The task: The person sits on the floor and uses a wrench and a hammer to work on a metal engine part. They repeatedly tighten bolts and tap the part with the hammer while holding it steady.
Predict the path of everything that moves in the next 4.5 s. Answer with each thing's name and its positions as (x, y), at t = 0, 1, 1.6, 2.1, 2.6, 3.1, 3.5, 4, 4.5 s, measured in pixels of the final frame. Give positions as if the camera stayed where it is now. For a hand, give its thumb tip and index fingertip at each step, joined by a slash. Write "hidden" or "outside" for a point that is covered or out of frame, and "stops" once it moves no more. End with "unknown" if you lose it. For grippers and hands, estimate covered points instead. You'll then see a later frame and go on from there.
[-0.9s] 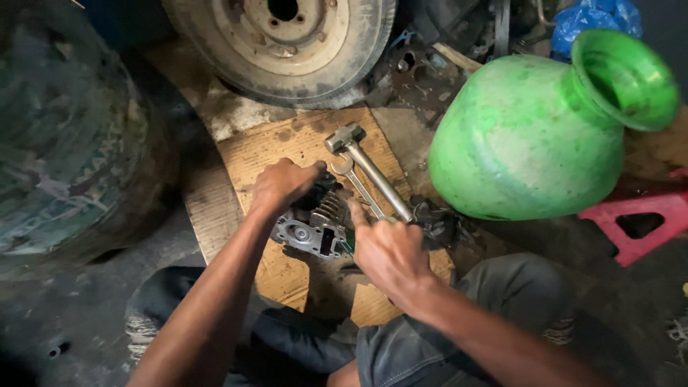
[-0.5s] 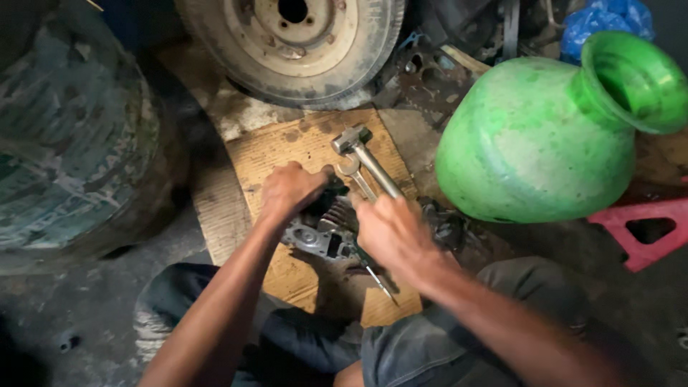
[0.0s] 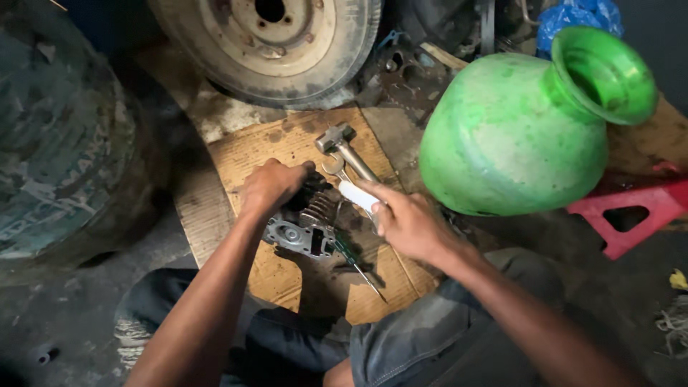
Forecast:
finned metal engine cylinder head: (307, 215) (306, 216) (307, 216) (303, 218) (294, 229) (273, 243) (276, 250) (304, 228) (298, 228)
flat metal scraper blade: (358, 196) hidden hidden (337, 197) (331, 219) (283, 232) (282, 242) hidden hidden
left hand: (311, 166)/(284, 178) (307, 165)/(280, 174) (307, 163)/(279, 172) (303, 166)/(280, 179) (302, 179)/(272, 192) (268, 187)/(253, 207) (265, 194)/(252, 223) (291, 175)/(260, 197) (284, 180)/(254, 207)
right hand: (376, 207)/(359, 181) (364, 228)/(338, 192) (355, 229)/(337, 193) (371, 211)/(345, 184) (348, 224)/(352, 226) (301, 244)/(306, 247) (300, 250)/(315, 250) (330, 230)/(348, 242) (325, 234)/(331, 235)

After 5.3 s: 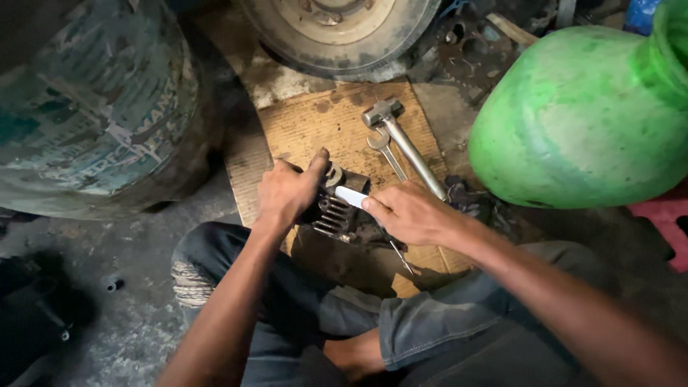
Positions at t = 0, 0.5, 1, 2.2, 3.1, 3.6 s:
flat metal scraper blade: (351, 197) (360, 192) (377, 168) (374, 194) (374, 188) (387, 183)
left hand: (325, 155)/(290, 180) (331, 148)/(298, 172) (315, 151)/(285, 175) (329, 150)/(298, 177) (334, 151)/(300, 171) (334, 151)/(303, 170)
right hand: (364, 205)/(384, 223) (374, 203)/(386, 210) (399, 185)/(410, 202) (391, 196)/(413, 213) (383, 189)/(410, 211) (393, 185)/(421, 209)

